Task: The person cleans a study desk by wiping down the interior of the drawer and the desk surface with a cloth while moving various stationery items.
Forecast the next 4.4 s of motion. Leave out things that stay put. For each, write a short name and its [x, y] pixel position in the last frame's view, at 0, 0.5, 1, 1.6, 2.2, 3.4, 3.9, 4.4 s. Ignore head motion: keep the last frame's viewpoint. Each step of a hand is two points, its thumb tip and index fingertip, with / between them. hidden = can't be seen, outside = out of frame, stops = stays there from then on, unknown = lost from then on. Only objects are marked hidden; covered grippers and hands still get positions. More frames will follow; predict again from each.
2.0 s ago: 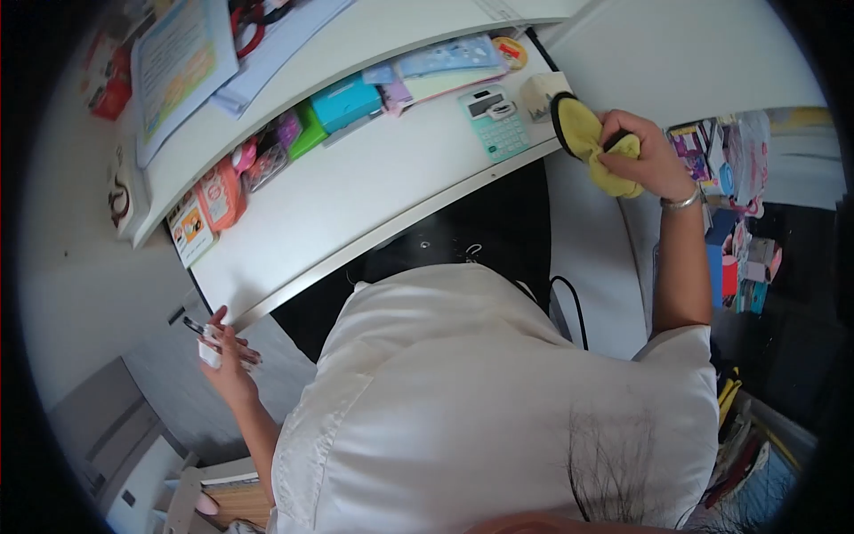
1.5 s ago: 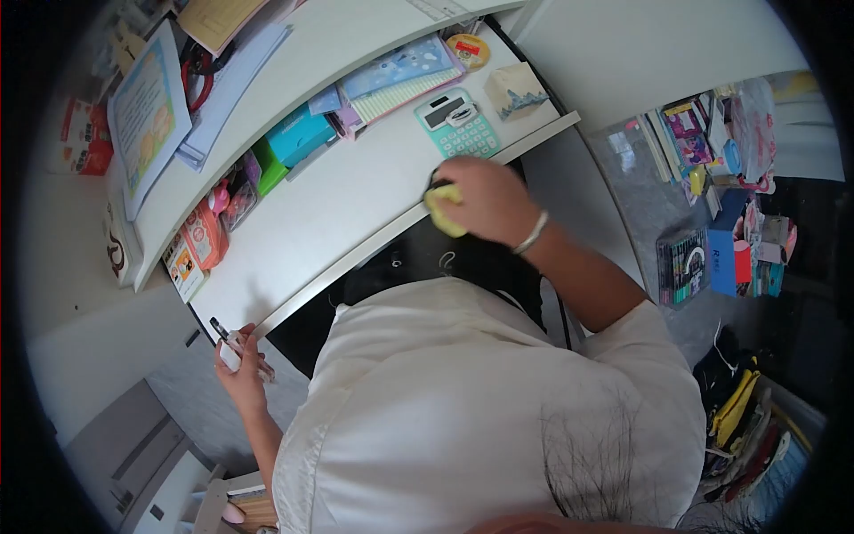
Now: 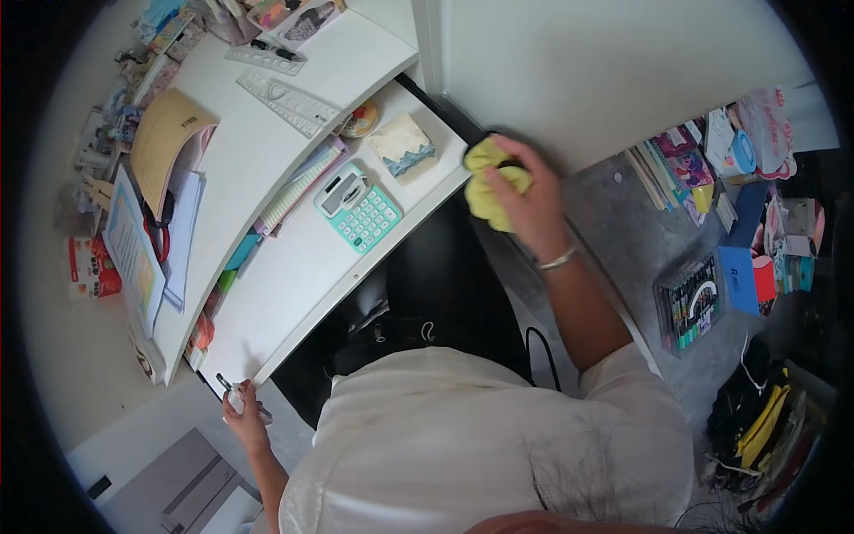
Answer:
yellow cleaning cloth with black trim: [492, 183] [490, 167] [492, 173] [330, 532] [288, 525] [247, 150] stops
white desk drawer: [318, 263] [318, 256] [292, 266] [268, 286] [278, 280] [275, 295] [269, 309] [254, 311]
clear plastic ruler and set square: [287, 101] [287, 101] [287, 101] [287, 101] [287, 101] [340, 57] [259, 315] [281, 316]
right hand: [486, 171]/[494, 144] [488, 155]/[490, 146] [481, 154]/[489, 148] outside outside [365, 83]/[358, 64] [273, 297]/[247, 301] [295, 303]/[284, 302]

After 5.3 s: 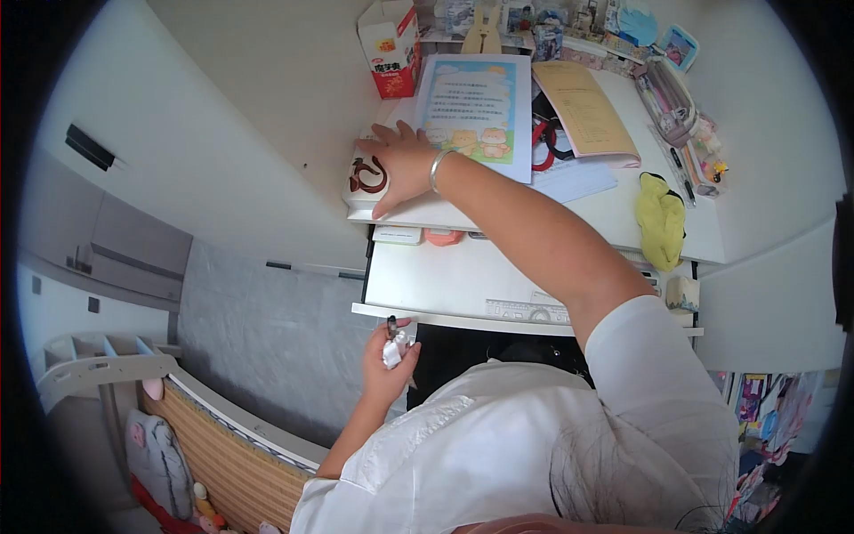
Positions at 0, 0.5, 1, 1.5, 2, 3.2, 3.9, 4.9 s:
yellow cleaning cloth with black trim: [659, 220] [659, 220] [659, 220] [659, 220] [659, 220] [648, 225] [680, 381] [657, 348]
bunch of pens, wrappers and crumpled tissue: [396, 346] [327, 339] [363, 283] [325, 286] [338, 292] [489, 268] [575, 350] [578, 286]
white desk drawer: [514, 283] [514, 283] [514, 283] [514, 283] [514, 283] [514, 283] [569, 296] [555, 260]
white Dove chocolate tin: [370, 176] [373, 285] [425, 277] [406, 264] [412, 262] [412, 262] [412, 262] hidden
left hand: [415, 347]/[407, 328] [337, 330]/[337, 317] [377, 271]/[380, 273] [339, 277]/[340, 273] [355, 292]/[354, 285] [514, 284]/[516, 259] [584, 372]/[584, 361] [584, 300]/[581, 284]
right hand: [384, 216]/[365, 142] [392, 344]/[362, 255] [445, 308]/[444, 263] [426, 290]/[426, 251] [519, 281]/[505, 265] [645, 222]/[651, 199] [718, 364]/[705, 356] [688, 315]/[674, 315]

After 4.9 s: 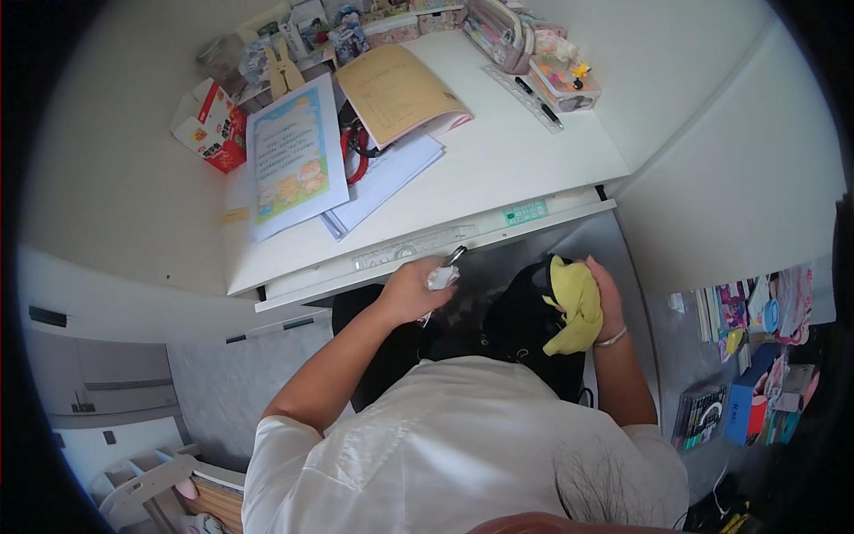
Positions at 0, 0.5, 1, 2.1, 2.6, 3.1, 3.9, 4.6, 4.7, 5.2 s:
yellow cleaning cloth with black trim: [571, 304] [550, 198] [487, 150] [598, 237] [588, 288] [529, 255] [509, 304] [521, 313] [525, 312] [481, 281]
bunch of pens, wrappers and crumpled tissue: [443, 276] [363, 270] [343, 260] [269, 280] [321, 227] [305, 244] [446, 288] [474, 273] [483, 263] [446, 227]
pile of papers with tan booklet and red scissors: [352, 147] [352, 147] [351, 140] [351, 126] stops
left hand: [452, 289]/[449, 271] [362, 293]/[359, 247] [338, 277]/[335, 232] [290, 283]/[285, 258] [323, 243]/[316, 223] [327, 257]/[322, 241] [469, 306]/[466, 284] [488, 306]/[490, 275] [495, 304]/[498, 259] [480, 257]/[475, 224]
right hand: [590, 258]/[570, 265] [498, 160]/[523, 164] [465, 115]/[473, 116] [603, 172]/[580, 185] [597, 227]/[575, 240] [548, 195]/[513, 209] [523, 284]/[505, 268] [565, 292]/[563, 280] [576, 292]/[564, 269] [494, 328]/[472, 277]

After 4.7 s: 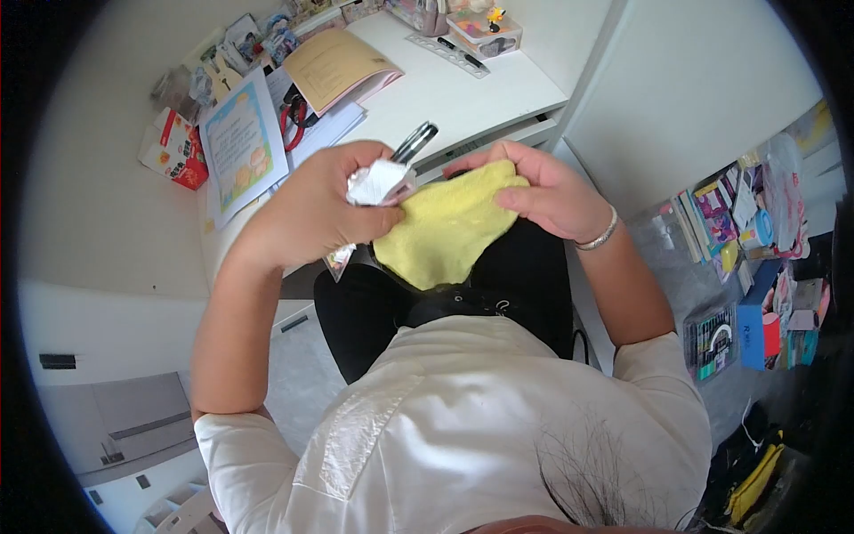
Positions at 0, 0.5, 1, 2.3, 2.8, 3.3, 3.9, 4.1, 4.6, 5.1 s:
yellow cleaning cloth with black trim: [444, 227] [404, 211] [388, 239] [481, 113] [477, 91] [467, 86] [468, 86] [460, 80] [457, 80] [440, 65]
bunch of pens, wrappers and crumpled tissue: [383, 183] [347, 161] [288, 189] [272, 218] [259, 114] stops
left hand: [402, 218]/[399, 177] [379, 177]/[376, 154] [314, 197]/[312, 186] [294, 226]/[299, 192] [267, 113]/[274, 90] [260, 124]/[265, 103] [259, 122]/[265, 101] [261, 122]/[266, 101] [260, 123]/[267, 101] [266, 118]/[271, 99]
right hand: [491, 194]/[477, 178] [432, 259]/[406, 216] [425, 264]/[402, 183] [468, 94]/[474, 81] [458, 106]/[446, 85] [454, 103]/[434, 96] [460, 98]/[439, 92] [450, 94]/[434, 89] [448, 95]/[432, 90] [415, 66]/[408, 58]

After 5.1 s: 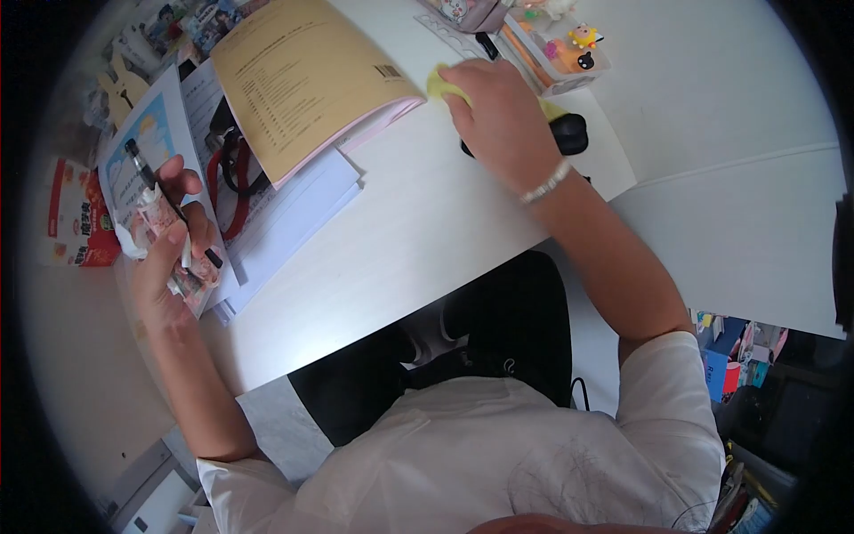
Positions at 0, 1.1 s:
yellow cleaning cloth with black trim: [500, 107] [510, 134]
bunch of pens, wrappers and crumpled tissue: [163, 224] [217, 269]
left hand: [180, 230]/[183, 159] [246, 308]/[258, 229]
right hand: [454, 97]/[443, 78] [470, 134]/[447, 121]

